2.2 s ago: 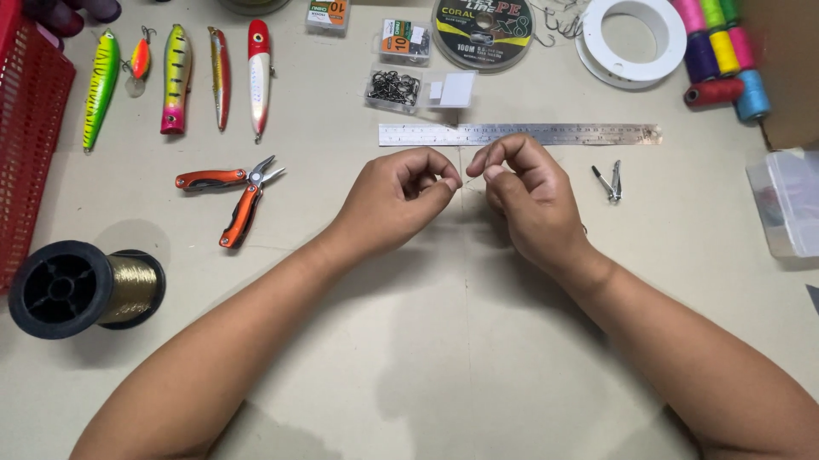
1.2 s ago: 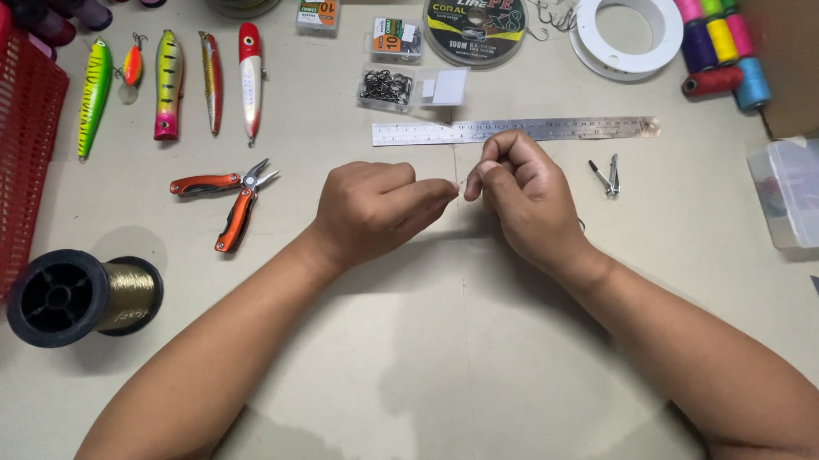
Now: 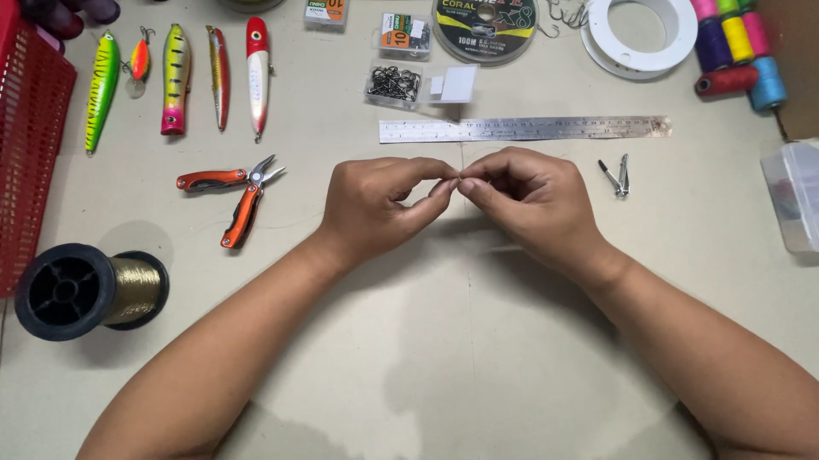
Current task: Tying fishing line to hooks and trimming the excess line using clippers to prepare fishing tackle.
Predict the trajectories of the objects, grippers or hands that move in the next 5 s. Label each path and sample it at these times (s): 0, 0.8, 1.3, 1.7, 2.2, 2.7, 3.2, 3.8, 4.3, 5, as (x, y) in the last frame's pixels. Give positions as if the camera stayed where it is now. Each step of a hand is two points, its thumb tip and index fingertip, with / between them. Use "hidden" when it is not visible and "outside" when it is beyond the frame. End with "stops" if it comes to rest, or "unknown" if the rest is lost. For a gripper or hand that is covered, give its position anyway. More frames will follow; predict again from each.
left hand: (447, 179)/(454, 178) (443, 180)/(450, 178) (438, 180)/(449, 177) (431, 175)/(444, 173) (416, 169)/(434, 167) (419, 172)/(437, 169) (425, 170)/(444, 133) (451, 184)/(449, 192) (447, 175)/(442, 186) (445, 172)/(436, 184)
right hand: (469, 181)/(464, 176) (477, 185)/(477, 186) (483, 180)/(483, 183) (486, 182)/(486, 185) (486, 178)/(483, 178) (480, 179)/(472, 178) (480, 181)/(481, 183) (463, 191)/(465, 196) (460, 198)/(460, 201) (469, 195)/(459, 198)

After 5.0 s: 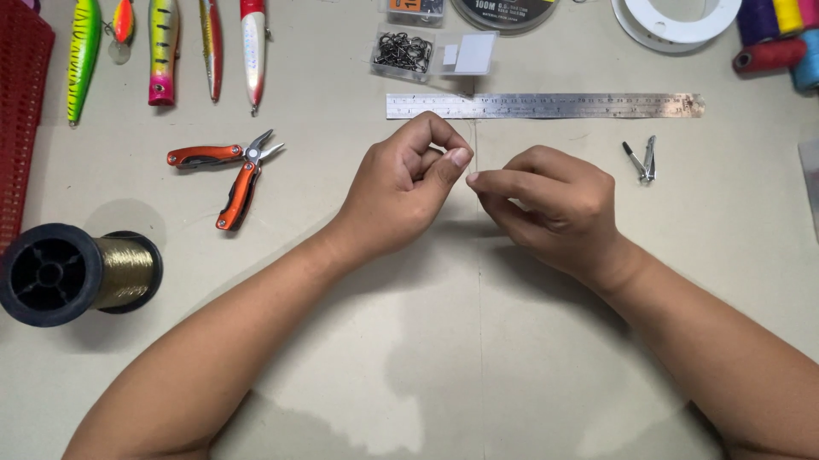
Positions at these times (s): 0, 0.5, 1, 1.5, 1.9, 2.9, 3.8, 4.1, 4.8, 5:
fishing line rig with tied hooks: (471, 172) (471, 174) (473, 180) (473, 175) (470, 175) (471, 164) (482, 153) (492, 159) (494, 191) (499, 190)
left hand: (464, 154)/(454, 167) (460, 154)/(449, 165) (463, 159)/(464, 146) (450, 168)/(415, 187) (447, 162)/(401, 197) (438, 156)/(446, 159) (433, 136)/(441, 143) (432, 132)/(439, 143) (443, 130)/(458, 131) (449, 146)/(463, 135)
right hand: (488, 180)/(478, 183) (482, 178)/(484, 176) (486, 182)/(486, 184) (486, 175)/(488, 171) (492, 178)/(487, 179) (490, 162)/(484, 159) (436, 197)/(460, 174) (437, 206)/(442, 203) (495, 140)/(494, 155) (507, 133)/(502, 127)

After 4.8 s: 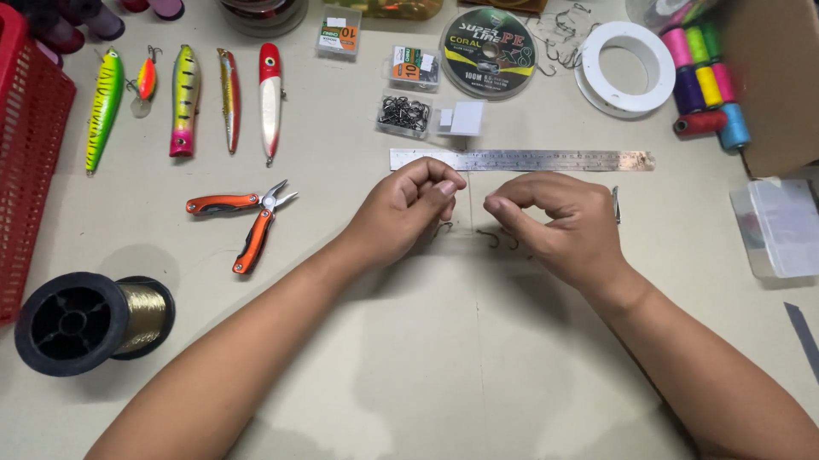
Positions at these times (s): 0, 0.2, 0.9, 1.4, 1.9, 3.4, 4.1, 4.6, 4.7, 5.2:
silver nail clippers: (616, 204) (616, 204) (616, 204) (616, 204) (616, 204) (616, 204) (471, 180) (463, 177) stops
fishing line rig with tied hooks: (493, 238) (497, 237) (491, 235) (488, 233) (488, 228) (513, 240) (478, 230) (475, 227) stops
left hand: (447, 185)/(458, 185) (452, 199)/(463, 189) (450, 191)/(457, 187) (447, 188)/(453, 189) (447, 188)/(448, 188) (443, 186)/(441, 192) (434, 169)/(431, 174) stops
right hand: (494, 197)/(493, 208) (503, 191)/(499, 186) (500, 201)/(495, 191) (493, 207)/(484, 207) (490, 211)/(482, 202) (618, 197)/(617, 160) (467, 203)/(500, 179) (462, 203)/(494, 177) stops

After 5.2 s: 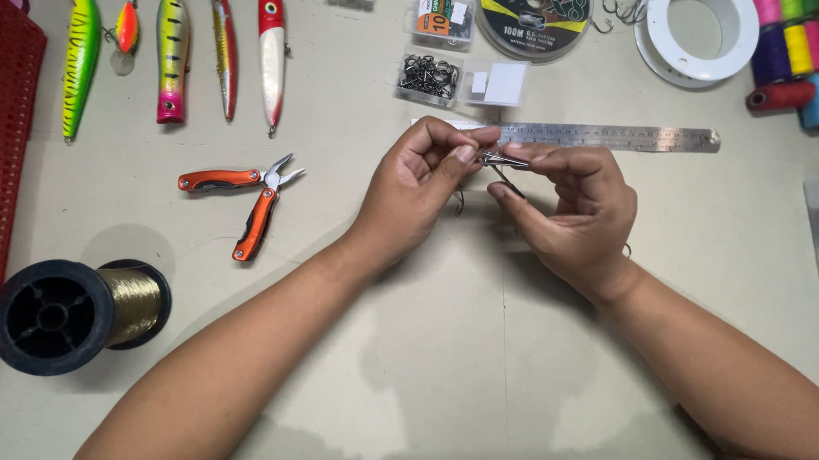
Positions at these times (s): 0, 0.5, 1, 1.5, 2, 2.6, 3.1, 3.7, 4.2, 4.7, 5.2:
silver nail clippers: (502, 165) (503, 162) (506, 164) (507, 166) (683, 102) (705, 184) (718, 230) stops
fishing line rig with tied hooks: (509, 224) (512, 225) (515, 226) (516, 227) (548, 230) (567, 243) (555, 252) (542, 235) stops
left hand: (469, 150)/(469, 155) (473, 155)/(474, 156) (475, 156)/(476, 156) (474, 157)/(475, 157) (471, 151)/(471, 153) (490, 177)/(493, 172) (492, 189)/(498, 181) (447, 277)/(434, 272) (421, 59)/(419, 80) (425, 57)/(427, 73) (445, 62)/(428, 62)
right hand: (495, 193)/(540, 168) (497, 188)/(543, 169) (500, 189)/(540, 176) (501, 186)/(536, 182) (689, 112)/(736, 87) (706, 202)/(718, 196) (538, 162)/(527, 157) (495, 163)/(486, 165) (489, 177)/(487, 184) stops

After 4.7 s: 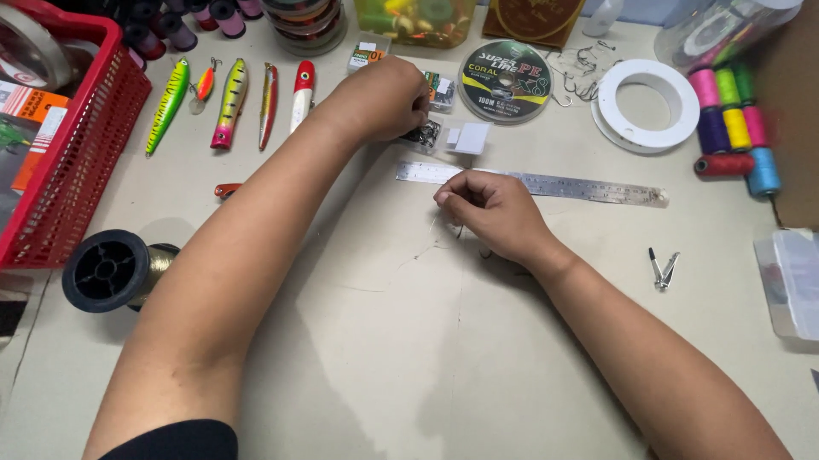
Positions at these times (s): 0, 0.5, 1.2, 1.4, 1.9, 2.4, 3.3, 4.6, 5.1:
small black fishing hook: hidden hidden hidden hidden (425, 119) (445, 139) (438, 180) stops
left hand: (408, 113)/(410, 124) (421, 116)/(409, 116) (414, 114)/(424, 121) (416, 109)/(442, 112) (413, 109)/(439, 111) (430, 143)/(436, 134) (429, 177)/(437, 174) stops
right hand: (444, 196)/(441, 205) (442, 196)/(442, 205) (442, 196)/(442, 204) (443, 195)/(442, 205) (443, 194)/(442, 205) (448, 190)/(438, 197) (442, 200)/(435, 209) (447, 194)/(444, 188) (446, 193)/(445, 179)

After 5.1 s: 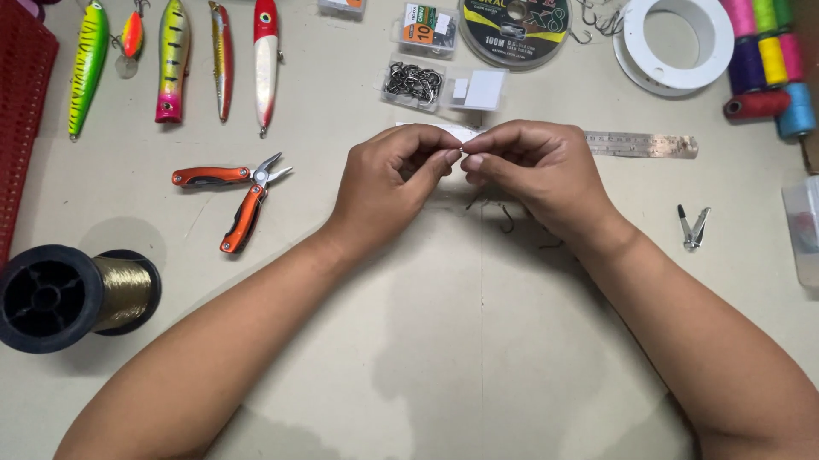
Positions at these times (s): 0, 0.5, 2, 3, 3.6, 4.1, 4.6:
fishing line rig with tied hooks: (508, 220) (513, 224) (525, 228) stops
right hand: (468, 165)/(465, 147) (516, 127)/(494, 117) (479, 144)/(477, 136) (478, 150)/(476, 145) (470, 163)/(466, 154) (480, 157)/(466, 141) (472, 167)/(468, 133)

